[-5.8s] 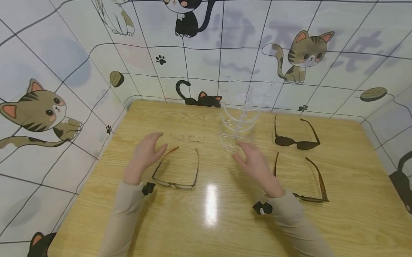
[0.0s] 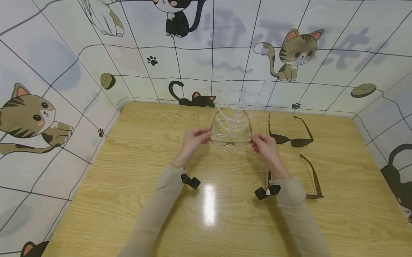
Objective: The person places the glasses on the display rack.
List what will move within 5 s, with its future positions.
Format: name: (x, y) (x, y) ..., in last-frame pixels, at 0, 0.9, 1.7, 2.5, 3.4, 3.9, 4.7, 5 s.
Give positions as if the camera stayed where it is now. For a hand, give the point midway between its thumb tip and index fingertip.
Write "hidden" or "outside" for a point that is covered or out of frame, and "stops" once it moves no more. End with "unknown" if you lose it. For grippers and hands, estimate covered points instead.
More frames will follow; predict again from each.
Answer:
dark-framed glasses with orange temple tips: (230, 141) (231, 132) stops
left hand: (213, 131) (215, 125) (216, 125) (212, 127) (192, 132) (175, 134) (163, 132) (164, 131)
right hand: (252, 137) (253, 128) (252, 129) (255, 131) (240, 140) (226, 143) (207, 142) (204, 140)

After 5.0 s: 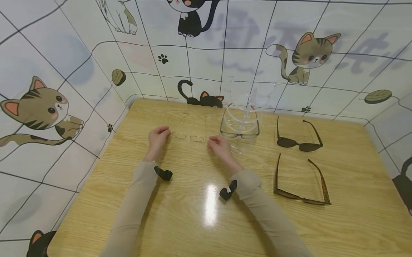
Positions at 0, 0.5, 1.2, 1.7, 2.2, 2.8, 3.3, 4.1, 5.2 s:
thin gold rimless glasses: (189, 136) (189, 136) (186, 139) (186, 145) (192, 151) (204, 154) (217, 156) (233, 157) (242, 134)
left hand: (172, 129) (174, 128) (170, 132) (170, 137) (177, 143) (186, 144) (199, 145) (216, 144) (226, 123)
right hand: (211, 140) (208, 138) (206, 140) (206, 145) (215, 149) (229, 154) (242, 157) (260, 159) (268, 134)

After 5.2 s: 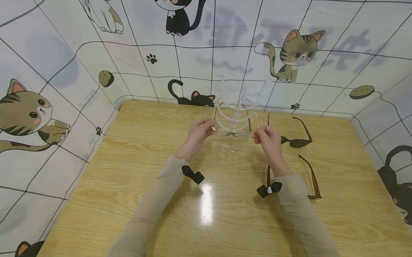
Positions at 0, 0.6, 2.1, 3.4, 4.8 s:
thin gold rimless glasses: (234, 133) (234, 122) stops
left hand: (217, 122) (218, 112) (218, 113) (213, 125) (243, 152)
right hand: (259, 132) (258, 123) (256, 124) (259, 136) (298, 162)

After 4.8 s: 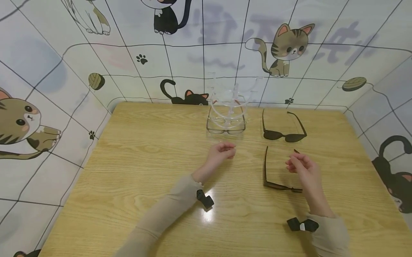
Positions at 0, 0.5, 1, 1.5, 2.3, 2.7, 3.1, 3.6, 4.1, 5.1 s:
brown tortoiseshell sunglasses: (289, 188) (289, 188) (289, 188) (289, 188) (289, 188) (289, 184) (286, 179) (277, 174) (268, 169) (248, 158)
left hand: (238, 149) (253, 157) (265, 164) (269, 167) (269, 171) (270, 169) (267, 161) (259, 155) (250, 149) (227, 140)
right hand: (293, 157) (304, 160) (313, 164) (319, 171) (315, 176) (313, 173) (314, 169) (308, 162) (300, 155) (280, 139)

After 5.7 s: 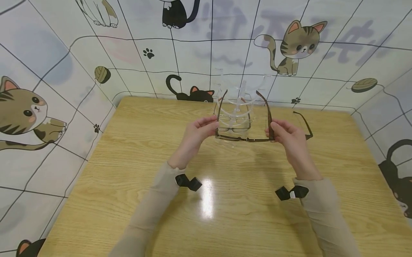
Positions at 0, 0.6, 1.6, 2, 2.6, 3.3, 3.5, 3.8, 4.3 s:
brown tortoiseshell sunglasses: (244, 139) (241, 120) (239, 106) stops
left hand: (221, 121) (216, 105) (216, 94) (216, 94) (213, 103) (222, 118) (226, 121) (233, 123) (251, 129)
right hand: (272, 123) (268, 106) (266, 97) (266, 99) (272, 105) (280, 118) (283, 122) (289, 126) (299, 133)

